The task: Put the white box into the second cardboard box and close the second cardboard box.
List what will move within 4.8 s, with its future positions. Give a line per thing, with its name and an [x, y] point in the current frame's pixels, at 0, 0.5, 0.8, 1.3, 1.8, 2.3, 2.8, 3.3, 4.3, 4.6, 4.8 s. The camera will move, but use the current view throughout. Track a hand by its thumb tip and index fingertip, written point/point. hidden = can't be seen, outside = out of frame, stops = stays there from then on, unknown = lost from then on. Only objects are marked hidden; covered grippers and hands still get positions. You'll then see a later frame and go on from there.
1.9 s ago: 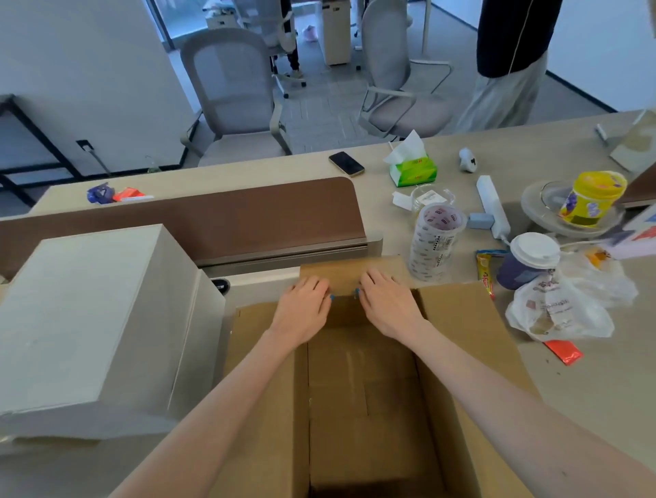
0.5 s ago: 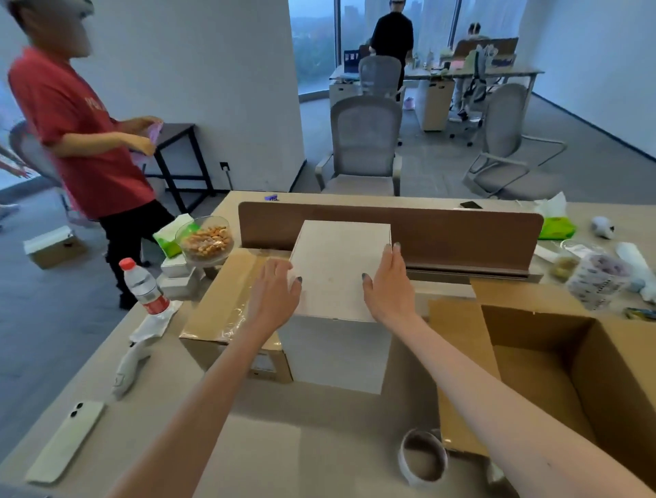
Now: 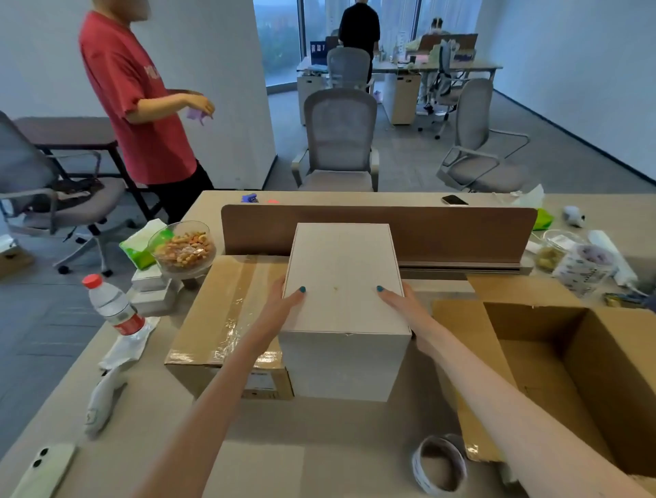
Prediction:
brown cardboard box: [559, 380] [559, 380] [559, 380] [559, 380] [559, 380] [559, 380] [559, 380] [559, 380] outside outside outside
white box: [341, 293] [354, 296] [389, 276] [567, 293] [650, 369] [601, 363] [577, 370] [563, 379] [563, 368] stops
left hand: [307, 286]/[294, 276] [319, 309]/[306, 283] [356, 290]/[337, 257] [561, 317]/[507, 269] outside/[599, 340] [623, 379]/[560, 340] [584, 392]/[528, 345] [573, 413]/[545, 371] [517, 482]/[569, 451] [530, 483]/[590, 456] [555, 476]/[576, 445]
right hand: [376, 292]/[383, 282] [381, 310]/[401, 278] [421, 300]/[448, 262] outside outside outside [648, 401]/[641, 357] [617, 424]/[614, 372] outside outside outside

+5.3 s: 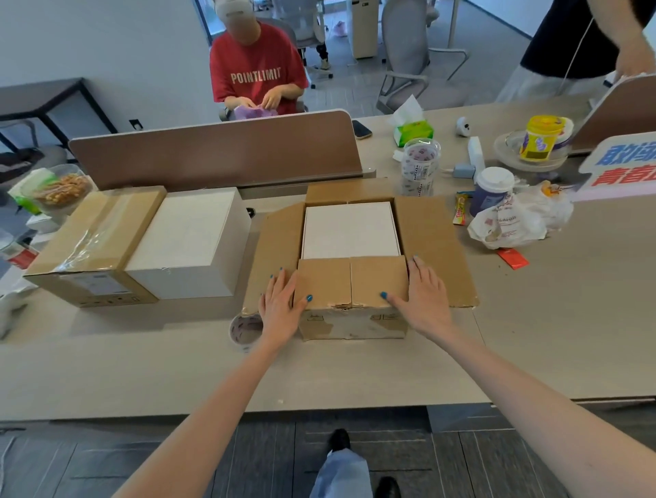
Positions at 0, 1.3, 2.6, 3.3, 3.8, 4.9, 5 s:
left hand: [303, 296]/[294, 269] [308, 186]/[302, 186] [287, 193]/[287, 194] [335, 176]/[333, 176] [325, 201]/[329, 195] [277, 282]/[281, 275] [271, 306]/[269, 298]
right hand: [383, 290]/[412, 258] [387, 183]/[392, 185] [392, 191]/[401, 196] [367, 178]/[361, 168] [370, 192]/[369, 188] [346, 257]/[341, 241] [344, 267]/[338, 251]

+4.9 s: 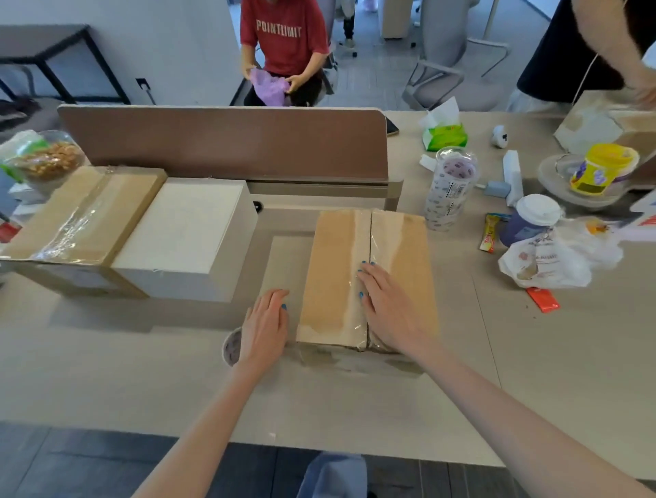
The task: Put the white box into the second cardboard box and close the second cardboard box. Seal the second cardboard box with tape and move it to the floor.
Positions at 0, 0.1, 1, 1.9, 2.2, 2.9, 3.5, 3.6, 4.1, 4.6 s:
roll of clear tape: [233, 348] [233, 348] [259, 306] [368, 250] [384, 241] [376, 265] [369, 258] stops
small round white cutter: hidden hidden [293, 281] [384, 222] [394, 215] [392, 187] [379, 185] [379, 185] [373, 215] [379, 211]
left hand: [283, 308]/[287, 297] [272, 332]/[271, 321] [265, 329]/[265, 335] [375, 228]/[366, 247] [400, 215]/[378, 234] [383, 218]/[361, 242] [372, 226]/[364, 238] [372, 226]/[364, 235] stops
right hand: [365, 289]/[360, 268] [362, 303]/[356, 281] [303, 293]/[309, 268] [380, 229]/[386, 237] [395, 221]/[393, 227] [393, 192]/[390, 194] [380, 189]/[383, 188] [381, 190]/[383, 189] [377, 217]/[376, 226] [379, 220]/[382, 223]

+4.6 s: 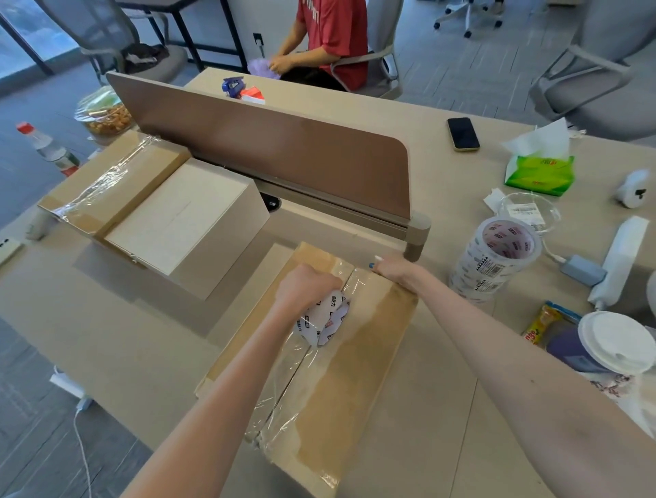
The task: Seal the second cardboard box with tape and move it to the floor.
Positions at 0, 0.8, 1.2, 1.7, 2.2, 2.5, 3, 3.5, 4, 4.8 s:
brown cardboard box: [323, 359] [317, 359] [319, 358] [305, 337] [309, 329] [310, 331] [304, 333] [302, 335] [299, 337] [303, 333]
roll of clear tape: [323, 317] [322, 313] [314, 317] [301, 294] [253, 347] [259, 357] [221, 412] [195, 447] [205, 447] [204, 429]
small round white cutter: [378, 259] [362, 261] [364, 262] [356, 247] [358, 247] [359, 247] [358, 248] [358, 248] hidden hidden
left hand: [335, 285]/[323, 291] [326, 280]/[327, 307] [327, 294]/[311, 311] [309, 272]/[297, 292] [262, 321]/[248, 341] [271, 323]/[257, 343] [228, 368]/[220, 394] [231, 385]/[179, 412] [237, 387]/[195, 416] [236, 373]/[194, 402]
right hand: [376, 270]/[376, 276] [346, 264]/[361, 279] [347, 266]/[370, 278] [339, 250]/[348, 265] [340, 250]/[352, 266] [340, 251]/[355, 265] [339, 251]/[351, 268] [338, 251]/[353, 267] [326, 245]/[337, 242] [245, 330]/[269, 327]

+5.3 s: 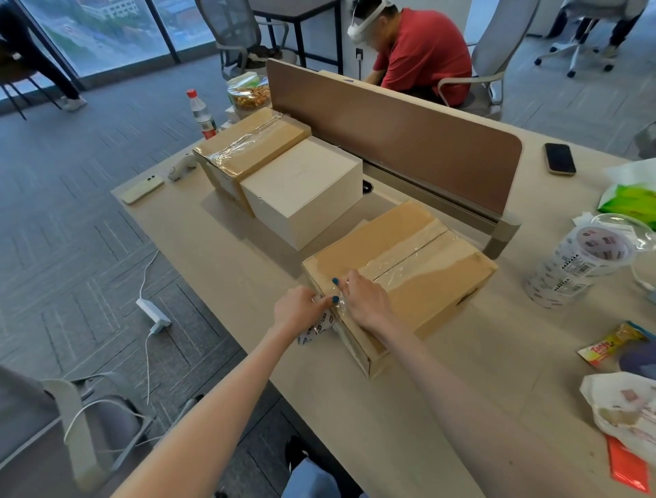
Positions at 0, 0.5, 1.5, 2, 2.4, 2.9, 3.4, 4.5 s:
brown cardboard box: [398, 282] [396, 275] [385, 275] [373, 277] [373, 277] [373, 277] [370, 276] [354, 277]
roll of clear tape: [316, 323] [306, 312] [293, 328] [293, 328] [293, 329] [287, 329] [275, 326] [284, 314]
small round white cutter: hidden hidden [353, 279] [343, 296] [338, 292] [341, 302] [356, 281] [330, 288]
left hand: [333, 294]/[310, 310] [325, 301]/[302, 308] [310, 305]/[302, 307] [304, 301]/[306, 304] [302, 301]/[303, 305] [295, 298]/[297, 301] [278, 301]/[279, 306] [290, 293]/[300, 288]
right hand: [339, 277]/[350, 286] [340, 267]/[350, 276] [330, 284]/[341, 279] [321, 293]/[332, 295] [327, 306]/[328, 295] [325, 307]/[330, 302] [322, 290]/[348, 277] [311, 288]/[317, 294]

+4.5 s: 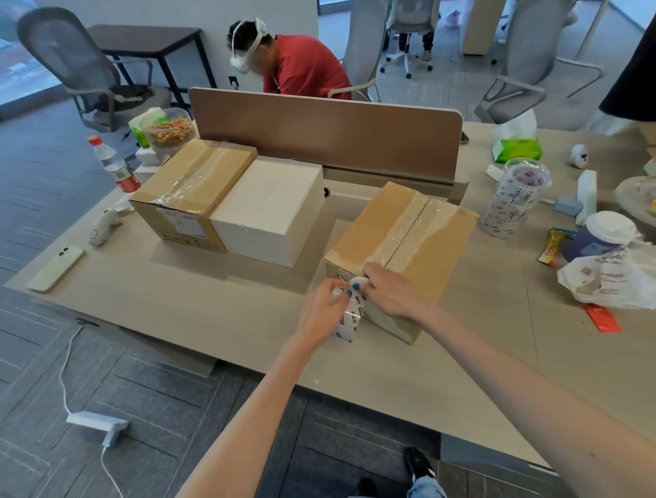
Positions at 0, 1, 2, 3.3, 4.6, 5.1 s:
brown cardboard box: [400, 255] [397, 251] [406, 250] [411, 240] [385, 178] [133, 175]
roll of clear tape: [345, 316] [280, 306] [293, 308] stops
small round white cutter: [359, 282] [315, 306] stops
left hand: [349, 292]/[349, 286] [302, 305]/[295, 281] [374, 252]/[334, 275] [366, 245]/[344, 237] [327, 178]/[275, 148] [30, 194]/outside
right hand: [361, 282]/[369, 284] [357, 288]/[364, 259] [410, 237]/[404, 231] [441, 214]/[447, 215] [443, 156]/[443, 132] [211, 142]/[217, 110]

